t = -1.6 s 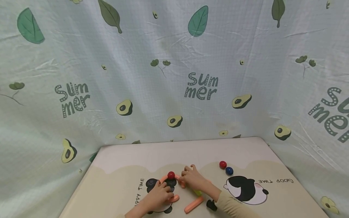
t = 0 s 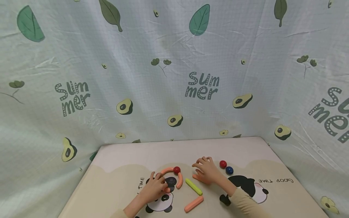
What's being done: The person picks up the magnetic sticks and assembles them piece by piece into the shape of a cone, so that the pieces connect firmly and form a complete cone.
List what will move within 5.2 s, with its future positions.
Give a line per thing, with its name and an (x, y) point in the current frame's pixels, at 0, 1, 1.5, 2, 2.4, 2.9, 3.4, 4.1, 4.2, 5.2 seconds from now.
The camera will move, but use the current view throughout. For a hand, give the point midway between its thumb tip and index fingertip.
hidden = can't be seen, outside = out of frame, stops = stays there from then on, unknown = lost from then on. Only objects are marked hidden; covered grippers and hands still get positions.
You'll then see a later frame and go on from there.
red magnetic ball: (223, 164) hidden hidden hidden hidden (212, 164) (205, 167) (191, 176) (188, 178) (176, 186)
right hand: (192, 169) (213, 158) (215, 159) (217, 162) (215, 162) (209, 164) (201, 168) (187, 177) (185, 178) (173, 186)

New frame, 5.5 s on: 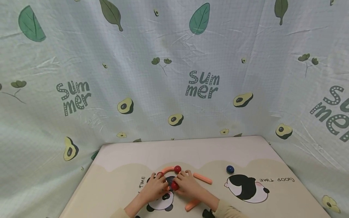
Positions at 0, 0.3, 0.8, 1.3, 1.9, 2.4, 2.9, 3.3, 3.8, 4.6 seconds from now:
left hand: (166, 189) (166, 189) (166, 190) (167, 191) (172, 190) (173, 189) (173, 188) stops
right hand: (172, 186) (171, 187) (171, 187) (176, 183) (178, 180) (178, 181) (178, 182) (179, 182) (181, 177) (180, 170)

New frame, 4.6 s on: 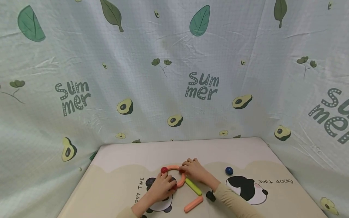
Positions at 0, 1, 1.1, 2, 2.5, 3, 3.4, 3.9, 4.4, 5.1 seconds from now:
ring of curved orange magnetic sticks and red balls: (173, 167) (179, 163) stops
red magnetic ball: (174, 187) (175, 180) stops
lime green magnetic stick: (194, 187) (194, 187) (194, 187) (194, 187) (195, 189) (194, 192) (193, 191) (187, 176) (173, 160) (169, 152)
left hand: (173, 187) (173, 180) (174, 180) (191, 190) (192, 191) (190, 191) (188, 189) (182, 177) (172, 161) (168, 152)

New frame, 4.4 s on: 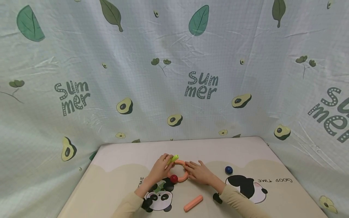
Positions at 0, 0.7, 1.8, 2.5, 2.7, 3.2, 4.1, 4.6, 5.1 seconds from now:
lime green magnetic stick: (173, 159) (169, 152) (170, 154) stops
left hand: (172, 161) (167, 151) stops
right hand: (183, 171) (183, 169) (183, 168) (186, 166) (186, 166) (190, 167) (196, 174) (197, 178) (197, 178)

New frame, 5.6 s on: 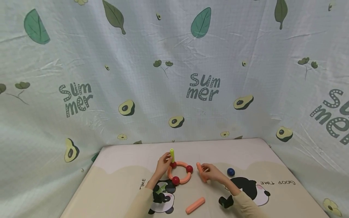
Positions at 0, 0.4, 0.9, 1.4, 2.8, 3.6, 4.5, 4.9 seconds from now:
straight orange magnetic stick: (202, 173) (200, 169) (196, 165) (194, 161) (189, 160) stops
left hand: (171, 155) (171, 155) (171, 155) (171, 155) (169, 156) (168, 160) (185, 185) (193, 199)
right hand: (198, 171) (196, 168) (193, 163) (190, 160) (186, 159) (188, 162) stops

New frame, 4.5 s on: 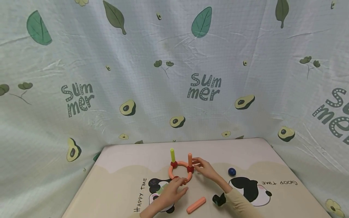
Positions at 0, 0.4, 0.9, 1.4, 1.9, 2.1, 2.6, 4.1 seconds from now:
straight orange magnetic stick: (196, 205) (196, 205) (199, 203) (200, 203) (198, 203) (195, 200) (192, 195) (177, 170)
left hand: (186, 184) (193, 198) (197, 206) (198, 210) (195, 210) (192, 205) (188, 196) (176, 167)

